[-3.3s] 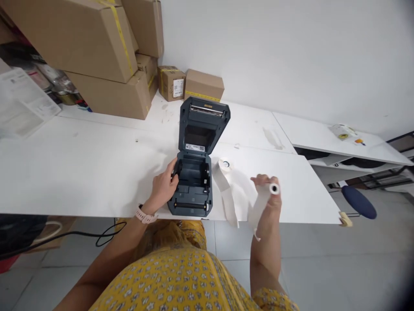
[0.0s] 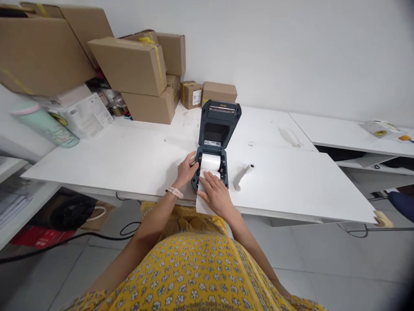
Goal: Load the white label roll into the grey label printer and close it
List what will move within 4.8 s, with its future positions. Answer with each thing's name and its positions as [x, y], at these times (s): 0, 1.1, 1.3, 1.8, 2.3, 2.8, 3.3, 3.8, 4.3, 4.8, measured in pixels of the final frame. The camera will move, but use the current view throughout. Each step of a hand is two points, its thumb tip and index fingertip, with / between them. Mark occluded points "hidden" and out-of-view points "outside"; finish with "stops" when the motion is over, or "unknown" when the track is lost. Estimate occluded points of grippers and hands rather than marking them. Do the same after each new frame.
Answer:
grey label printer: [213, 152] [214, 151] [214, 151] [213, 160] [213, 165] stops
left hand: [197, 163]/[196, 152] [206, 172]/[195, 157] [207, 181]/[192, 164] [197, 180]/[186, 163] [201, 170]/[191, 160] [200, 174]/[193, 162] [210, 204]/[209, 207] [198, 193]/[192, 200] [200, 176]/[196, 164] [195, 177]/[194, 166]
right hand: [198, 192]/[196, 177] [210, 183]/[204, 177] [248, 124]/[242, 117] [232, 166]/[224, 156] [227, 176]/[231, 167] [224, 180]/[232, 169] [225, 180]/[229, 169] [221, 180]/[218, 171] [207, 177]/[209, 175] [228, 183]/[230, 168]

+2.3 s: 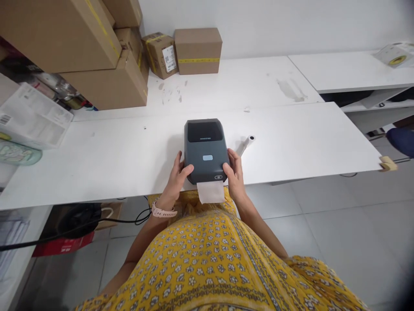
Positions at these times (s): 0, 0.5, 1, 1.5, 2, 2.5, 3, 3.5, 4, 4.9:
grey label printer: [206, 152] [206, 151] [205, 154] [206, 154] [205, 154] [206, 155] [203, 140] [204, 136] [202, 130] [203, 136]
large white label roll: [203, 146] [203, 146] [203, 146] [203, 146] [203, 146] [203, 146] [203, 146] [203, 146] [202, 147] [230, 135]
left hand: [192, 163]/[180, 150] [192, 168]/[182, 152] [211, 198]/[211, 198] [195, 188]/[191, 196] [192, 170]/[185, 155] [187, 174]/[183, 158] [187, 147]/[182, 136] [189, 154]/[186, 144] stops
right hand: [224, 164]/[228, 150] [222, 168]/[228, 150] [223, 168]/[225, 152] [218, 171]/[213, 160] [201, 170]/[204, 166] [227, 171]/[226, 152] [227, 71]/[224, 58] [198, 114]/[198, 101] [203, 160]/[186, 129] [242, 138]/[238, 116]

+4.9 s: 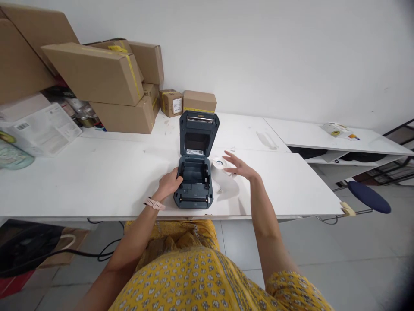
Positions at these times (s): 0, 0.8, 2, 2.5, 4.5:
grey label printer: [195, 164] [197, 164] [194, 164] [196, 162] [196, 178]
thin white paper roll: hidden [229, 182] [191, 180] [193, 180] hidden
left hand: [179, 177]/[180, 171] [180, 178]/[182, 170] [186, 174]/[185, 166] [183, 176]/[179, 163] [180, 198]/[171, 183]
right hand: [227, 170]/[225, 153] [234, 186]/[211, 176] [190, 181]/[186, 178] [198, 180]/[186, 176] [203, 190]/[214, 172]

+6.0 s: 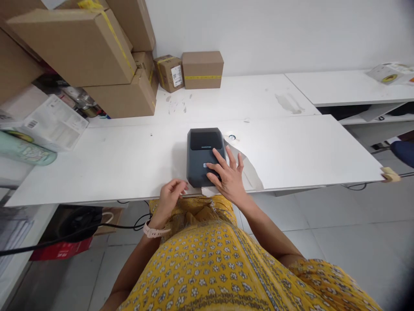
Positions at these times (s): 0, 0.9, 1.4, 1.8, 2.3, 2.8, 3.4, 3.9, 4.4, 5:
grey label printer: [206, 156] [205, 144] [206, 139] stops
large white label roll: [232, 141] [232, 141] [232, 141] [232, 141] [232, 141] [232, 141] [232, 141] [232, 141] [230, 129] [203, 153]
thin white paper roll: hidden [206, 159] [205, 158] [211, 156] [267, 150] [274, 156] [262, 155] [258, 157] stops
left hand: [187, 182]/[188, 186] [197, 160]/[188, 146] [198, 160]/[189, 146] [194, 161]/[189, 143] [194, 162]/[189, 145] [193, 161]/[189, 146] [193, 161]/[189, 145] [193, 159]/[187, 143] [190, 159]/[181, 144] [191, 159]/[183, 146]
right hand: [207, 173]/[205, 168] [218, 88]/[226, 67] [202, 159]/[199, 158] [212, 159]/[201, 152] [268, 155]/[266, 143] [276, 161]/[272, 152] [261, 162]/[256, 154] [236, 147]/[230, 131] [222, 150]/[215, 132] [199, 163]/[195, 147]

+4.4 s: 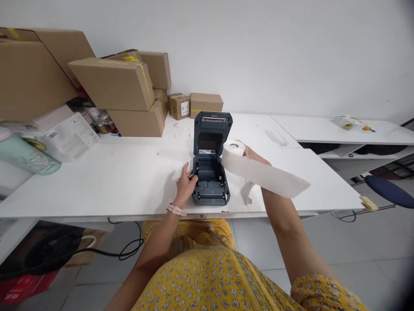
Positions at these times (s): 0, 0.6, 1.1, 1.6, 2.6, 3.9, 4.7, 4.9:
grey label printer: [210, 162] [210, 160] [209, 159] [210, 160] [210, 159] [212, 175] stops
large white label roll: [234, 152] [207, 172] stops
left hand: [196, 176]/[188, 162] [196, 176]/[189, 164] [196, 175]/[192, 166] [197, 176]/[193, 167] [204, 183]/[194, 169] [199, 184]/[186, 172] [205, 210]/[198, 204] [215, 217]/[212, 218]
right hand: [227, 169]/[221, 153] [204, 180]/[199, 165] [207, 199]/[204, 186] [208, 204]/[202, 191] [205, 210]/[202, 190] [223, 187]/[229, 172] stops

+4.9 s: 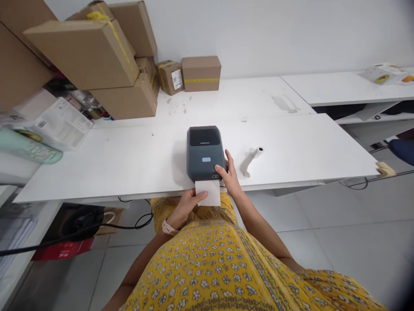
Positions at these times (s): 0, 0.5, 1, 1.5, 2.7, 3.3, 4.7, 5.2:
grey label printer: [205, 154] [203, 153] [203, 153] [203, 153] [204, 137] [201, 135] [204, 140] [204, 139]
large white label roll: [203, 149] [203, 149] [203, 149] [203, 149] [203, 149] [206, 144] [232, 140] [232, 140]
thin white paper roll: [257, 153] [257, 153] [257, 153] [257, 153] [257, 153] hidden [345, 140] [203, 152]
left hand: [209, 193]/[208, 194] [208, 193]/[207, 197] [180, 168]/[179, 160] [187, 168]/[184, 158] [191, 155]/[190, 147] stops
right hand: [215, 165]/[225, 149] [213, 166]/[214, 153] [208, 167]/[207, 158] [223, 167]/[225, 153] [208, 116]/[210, 109] [210, 154]/[196, 131] [325, 145]/[319, 133] [200, 156]/[196, 150]

